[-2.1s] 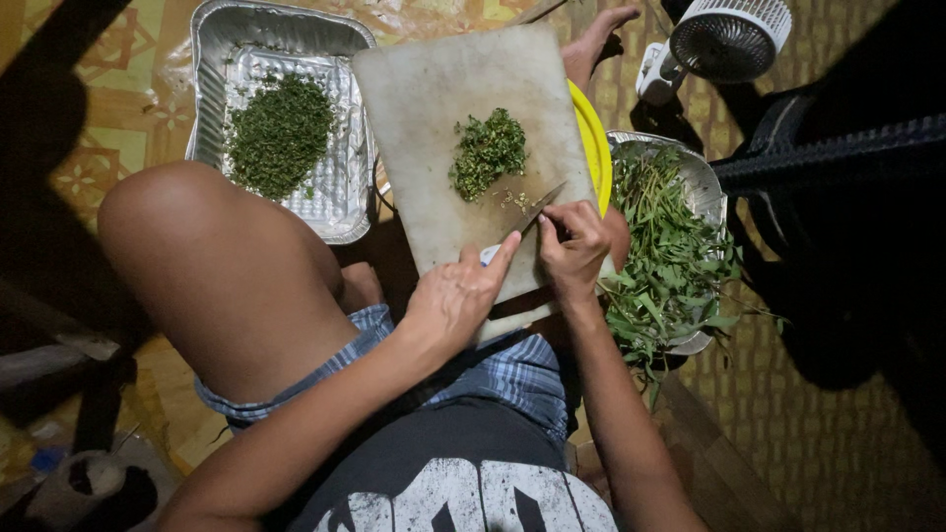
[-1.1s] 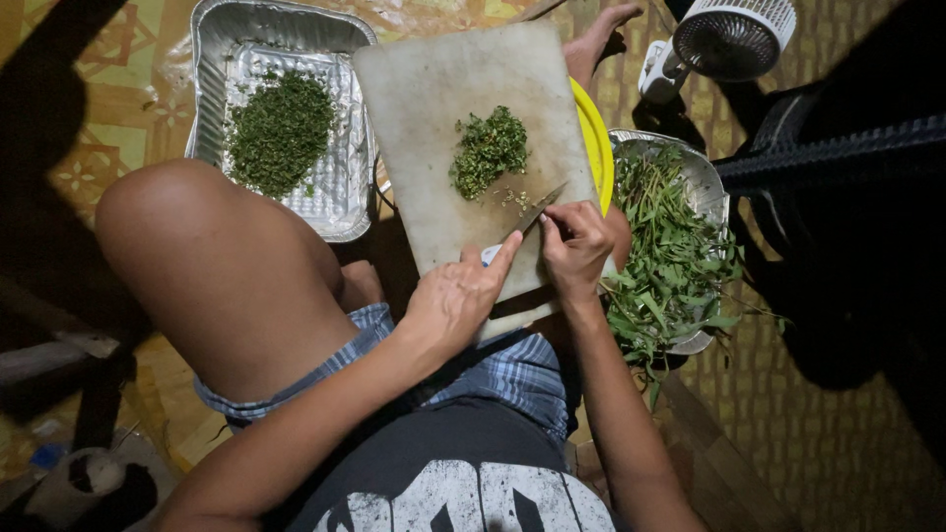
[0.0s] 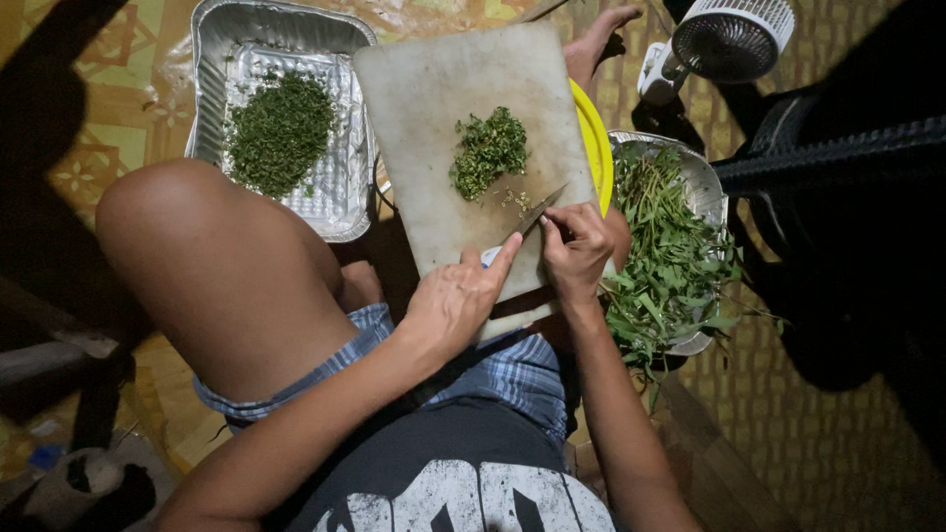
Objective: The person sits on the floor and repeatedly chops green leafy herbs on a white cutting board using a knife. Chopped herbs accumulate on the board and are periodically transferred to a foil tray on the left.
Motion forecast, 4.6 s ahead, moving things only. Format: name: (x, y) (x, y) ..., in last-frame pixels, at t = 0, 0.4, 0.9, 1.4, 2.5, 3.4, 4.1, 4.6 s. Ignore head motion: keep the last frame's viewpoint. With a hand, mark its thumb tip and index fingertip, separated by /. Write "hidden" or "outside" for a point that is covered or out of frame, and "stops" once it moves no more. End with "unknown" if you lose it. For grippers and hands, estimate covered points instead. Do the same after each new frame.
small knife with white handle: (520, 229) (509, 244) (515, 239) (513, 244) (511, 246) (513, 246) (523, 233) (513, 248)
left hand: (474, 284)/(510, 230) (459, 298)/(497, 242) (470, 292)/(504, 240) (462, 298)/(500, 245) (461, 298)/(500, 245) (465, 298)/(500, 246) (474, 284)/(511, 232) (465, 300)/(504, 250)

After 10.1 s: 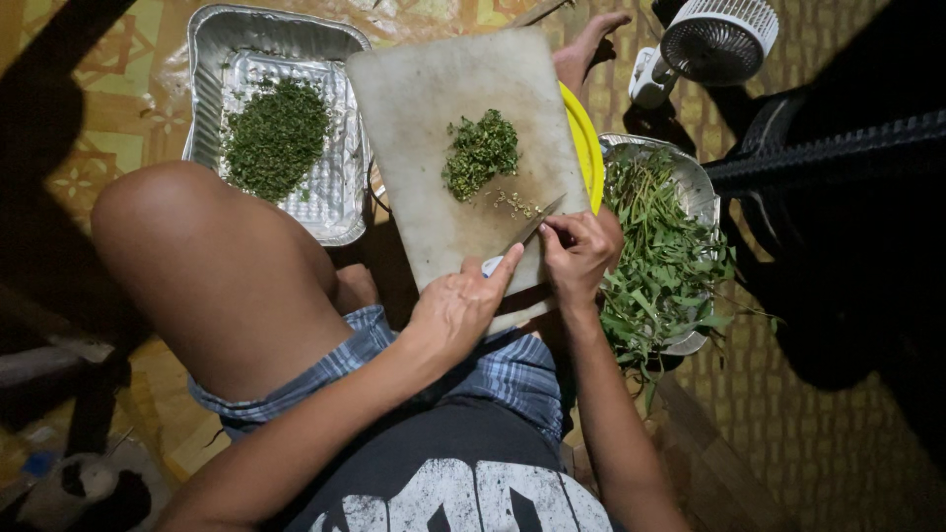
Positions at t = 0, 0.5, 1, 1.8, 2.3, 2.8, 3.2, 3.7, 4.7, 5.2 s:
small knife with white handle: (522, 239) (513, 253) (522, 240) (472, 225) (478, 234) (495, 238) stops
small bunch of herb stems: (550, 228) (551, 228) (551, 228) (554, 229) (540, 209) stops
left hand: (478, 287)/(513, 239) (465, 305)/(501, 253) (478, 290)/(512, 237) (428, 279)/(460, 226) (432, 302)/(467, 237) (447, 291)/(486, 237) (454, 287)/(488, 230) stops
right hand: (545, 225)/(550, 216) (547, 226)/(553, 217) (547, 224)/(550, 216) (546, 227)/(550, 221) (530, 201)/(537, 198) stops

